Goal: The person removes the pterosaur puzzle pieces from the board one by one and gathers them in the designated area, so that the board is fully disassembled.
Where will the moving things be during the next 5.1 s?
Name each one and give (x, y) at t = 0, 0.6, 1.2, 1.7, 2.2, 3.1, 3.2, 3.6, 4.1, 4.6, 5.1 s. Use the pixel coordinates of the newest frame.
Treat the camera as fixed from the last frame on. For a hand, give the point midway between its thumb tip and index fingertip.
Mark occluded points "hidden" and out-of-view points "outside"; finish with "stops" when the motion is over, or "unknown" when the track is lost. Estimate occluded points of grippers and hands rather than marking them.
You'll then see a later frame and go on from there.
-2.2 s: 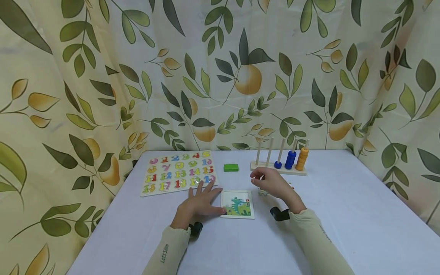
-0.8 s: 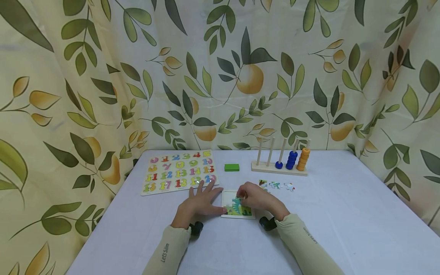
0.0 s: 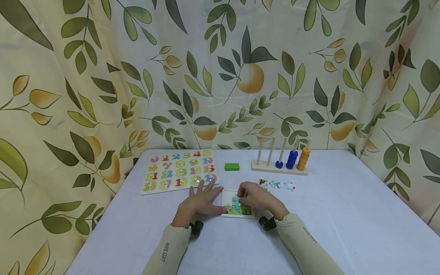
teal pterosaur body puzzle piece: (236, 202) (235, 200) (244, 197) (257, 194) (267, 193) (276, 192) stops
right hand: (247, 199) (246, 197) (256, 194) (268, 191) (278, 189) (286, 189) (286, 189) (286, 190) (287, 191) (287, 191) (277, 187)

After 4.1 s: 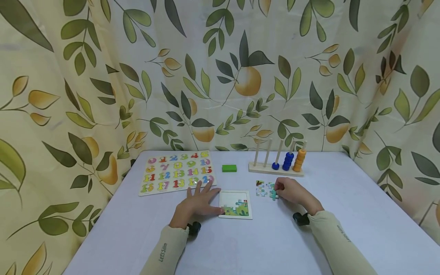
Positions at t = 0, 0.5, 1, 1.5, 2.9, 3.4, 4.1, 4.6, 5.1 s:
teal and white puzzle piece with red spot: (243, 204) (243, 204) (243, 204) (243, 204) (242, 203) (242, 203) (242, 202) (241, 201) (241, 191)
right hand: (284, 192) (283, 192) (274, 188) (264, 190) (247, 204) (248, 205) (248, 204) (250, 202) (250, 192)

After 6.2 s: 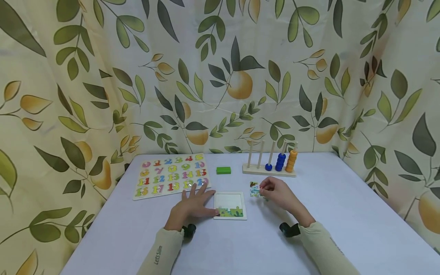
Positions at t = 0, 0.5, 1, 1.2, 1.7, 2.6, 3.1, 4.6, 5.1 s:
teal and white puzzle piece with red spot: (258, 192) (270, 189) (281, 188) (282, 190) (280, 194) stops
right hand: (267, 189) (279, 186) (290, 184) (290, 186) (291, 190) (291, 194) (291, 190) (263, 186) (244, 191)

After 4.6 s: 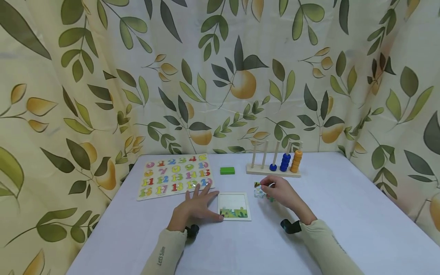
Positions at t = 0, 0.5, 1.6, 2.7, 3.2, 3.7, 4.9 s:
green corner puzzle piece with dark patch: (224, 212) (224, 212) (223, 212) (224, 212) (224, 211) (224, 210) (237, 206)
right hand: (268, 187) (248, 191) (231, 208) (235, 210) (233, 206) (233, 207) (246, 201)

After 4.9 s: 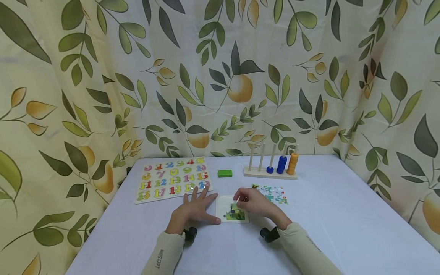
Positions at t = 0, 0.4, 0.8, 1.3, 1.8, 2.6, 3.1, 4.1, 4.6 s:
green corner puzzle piece with dark patch: (234, 208) (242, 205) (252, 199) (256, 204) stops
right hand: (243, 202) (251, 199) (260, 194) (265, 199) (267, 204) (267, 204) (264, 202) (242, 208) (240, 214)

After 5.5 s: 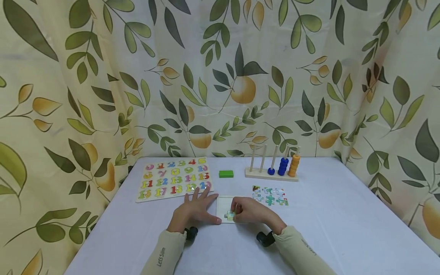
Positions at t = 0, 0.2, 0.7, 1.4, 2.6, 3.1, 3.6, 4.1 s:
green and teal edge puzzle piece: (230, 215) (231, 215) (232, 216) (237, 212) (261, 202) (269, 203) (271, 208) (271, 210)
right hand: (242, 216) (242, 215) (243, 213) (249, 209) (272, 198) (279, 200) (280, 205) (281, 207)

